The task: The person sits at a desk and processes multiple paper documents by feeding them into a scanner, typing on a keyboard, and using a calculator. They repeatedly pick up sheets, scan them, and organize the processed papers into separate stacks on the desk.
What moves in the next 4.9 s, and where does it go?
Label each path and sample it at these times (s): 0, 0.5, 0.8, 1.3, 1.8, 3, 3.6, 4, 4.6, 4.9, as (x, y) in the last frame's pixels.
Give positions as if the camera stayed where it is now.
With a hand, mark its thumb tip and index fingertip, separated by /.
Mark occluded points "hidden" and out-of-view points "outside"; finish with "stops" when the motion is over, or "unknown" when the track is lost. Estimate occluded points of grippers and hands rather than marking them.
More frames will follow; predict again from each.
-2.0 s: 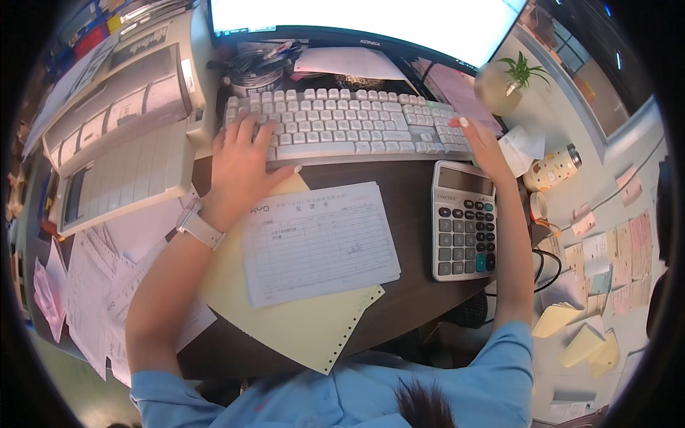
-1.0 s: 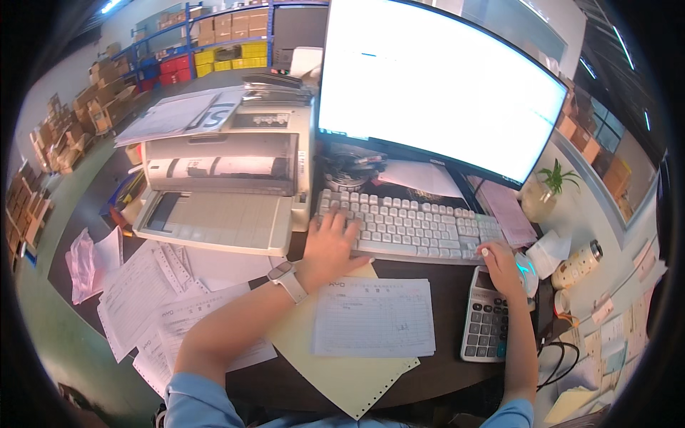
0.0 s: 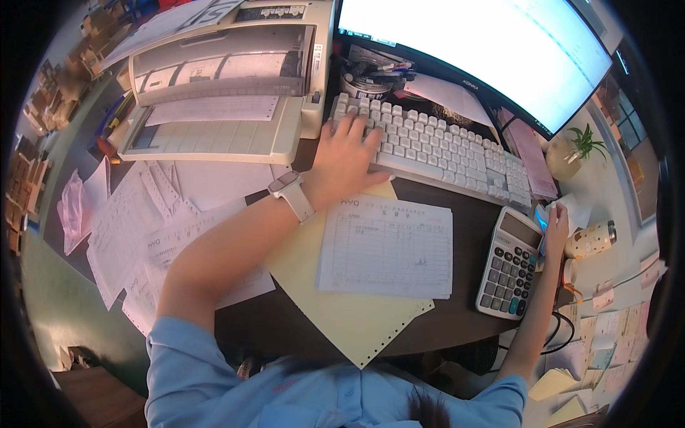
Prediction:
white printed delivery form: (193, 230) (193, 230) (193, 230) (193, 230) (193, 230) (193, 230) (193, 230) (193, 230) (214, 254) (212, 245)
left hand: (382, 174)/(378, 129) (380, 175)/(377, 131) (379, 176)/(374, 131) (378, 176)/(375, 131) (378, 176)/(375, 132) (372, 173)/(375, 131) (392, 178)/(383, 133) (373, 244)/(368, 187) (229, 300)/(202, 257) (228, 283)/(212, 262)
right hand: (552, 206)/(552, 204) (542, 226)/(542, 212) (534, 226)/(543, 213) (533, 228)/(542, 214) (534, 227)/(542, 214) (535, 190)/(527, 191) (551, 219)/(553, 208) (545, 224)/(549, 212) stops

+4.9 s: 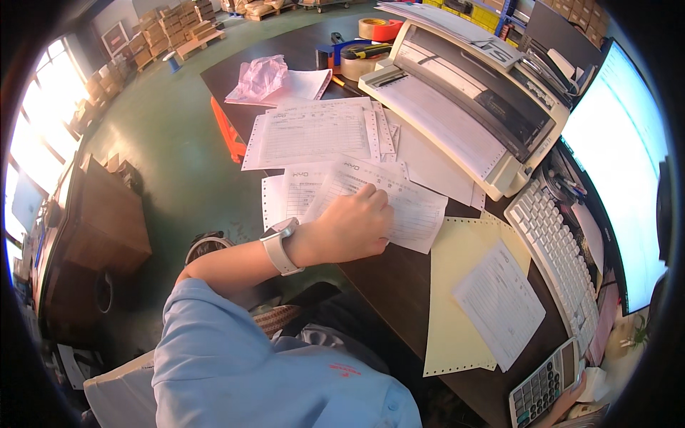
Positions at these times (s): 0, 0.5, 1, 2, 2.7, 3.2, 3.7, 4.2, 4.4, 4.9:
white printed delivery form: (391, 205) (386, 203) (389, 170) (459, 117) (362, 168) (351, 202) stops
white perforated printer form: (441, 123) (441, 123) (441, 123) (475, 156) (378, 174) (403, 199) stops
yellow-backed multipart perforated form: (452, 310) (452, 310) (452, 310) (452, 310) (452, 310) (444, 305) (481, 325) (450, 306) (450, 306) (464, 111)
left hand: (378, 241)/(381, 217) (368, 238)/(390, 217) (350, 170)/(353, 164) (437, 141)/(451, 126) (332, 191)/(348, 173) (402, 354)/(438, 345) (466, 292)/(465, 284) (433, 371)/(429, 361) (454, 377)/(455, 359) (399, 75)/(397, 85)
right hand: (572, 386)/(583, 373) (572, 385)/(584, 371) (570, 390)/(581, 377) (570, 388)/(581, 377) (570, 388)/(583, 372) (539, 354)/(561, 332) (492, 348)/(514, 321) (493, 343)/(522, 313) stops

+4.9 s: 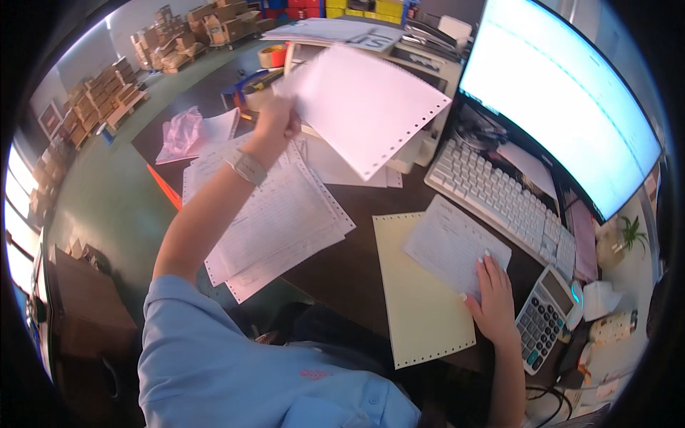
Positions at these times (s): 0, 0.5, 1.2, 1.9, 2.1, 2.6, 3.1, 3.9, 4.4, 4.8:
yellow-backed multipart perforated form: (362, 107) (339, 132) (341, 129) (344, 127) (347, 124) (345, 124) (341, 124) (351, 117) stops
left hand: (294, 96)/(293, 106) (288, 127)/(296, 134) (328, 153)/(343, 136) (333, 144)/(347, 127) (336, 141)/(349, 125) (324, 137)/(342, 122) (321, 137)/(339, 123) (321, 139)/(343, 120) stops

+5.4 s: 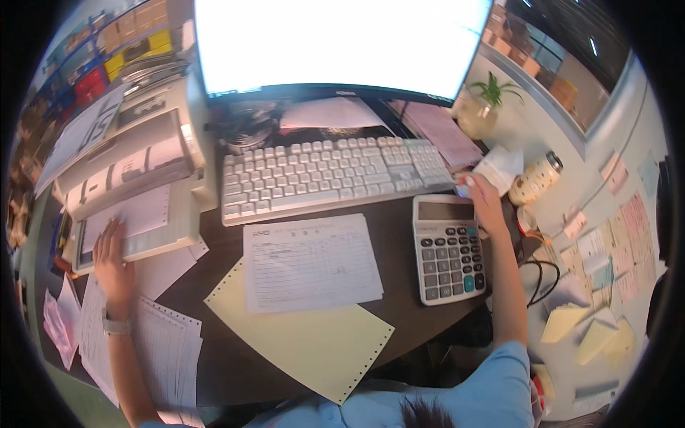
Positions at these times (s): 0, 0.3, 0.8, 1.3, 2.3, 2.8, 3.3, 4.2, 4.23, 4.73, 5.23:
white LED computer mouse: (464, 189) (464, 190) (464, 190) (478, 196) (478, 195) (473, 196) (472, 195) (471, 194) stops
left hand: (119, 257)/(119, 224) (120, 253)/(121, 220) (119, 257)/(119, 225) (127, 256)/(125, 225) (128, 256)/(125, 224) (122, 259)/(120, 225) (122, 253)/(121, 222) (133, 254)/(128, 224) stops
right hand: (469, 182)/(462, 177) (448, 163)/(441, 173) (466, 164)/(461, 170) (481, 198)/(477, 187) (481, 197)/(477, 188) (482, 174)/(471, 172) (447, 156)/(445, 168) (473, 204)/(476, 188) stops

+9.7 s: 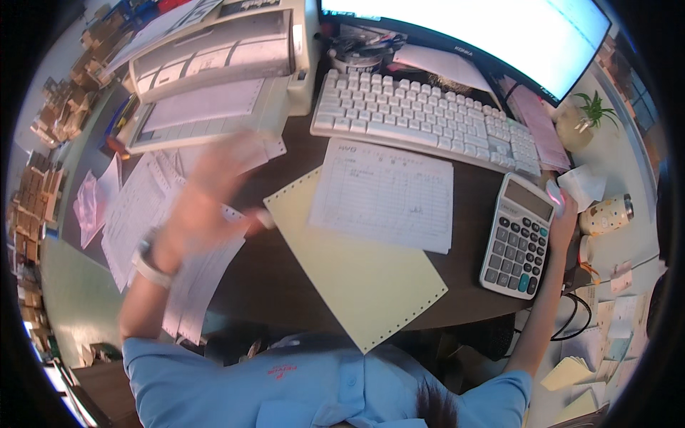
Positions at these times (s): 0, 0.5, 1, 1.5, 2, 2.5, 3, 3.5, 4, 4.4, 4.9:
white printed delivery form: (385, 195) (385, 195) (388, 200) (392, 176) (129, 111) (209, 252) (197, 225) stops
left hand: (259, 221)/(260, 155) (340, 348)/(370, 312) (403, 215)/(398, 189) (382, 145)/(383, 144) (110, 131)/(116, 124) (202, 257)/(204, 250) (250, 231)/(251, 210) (371, 152)/(368, 111) stops

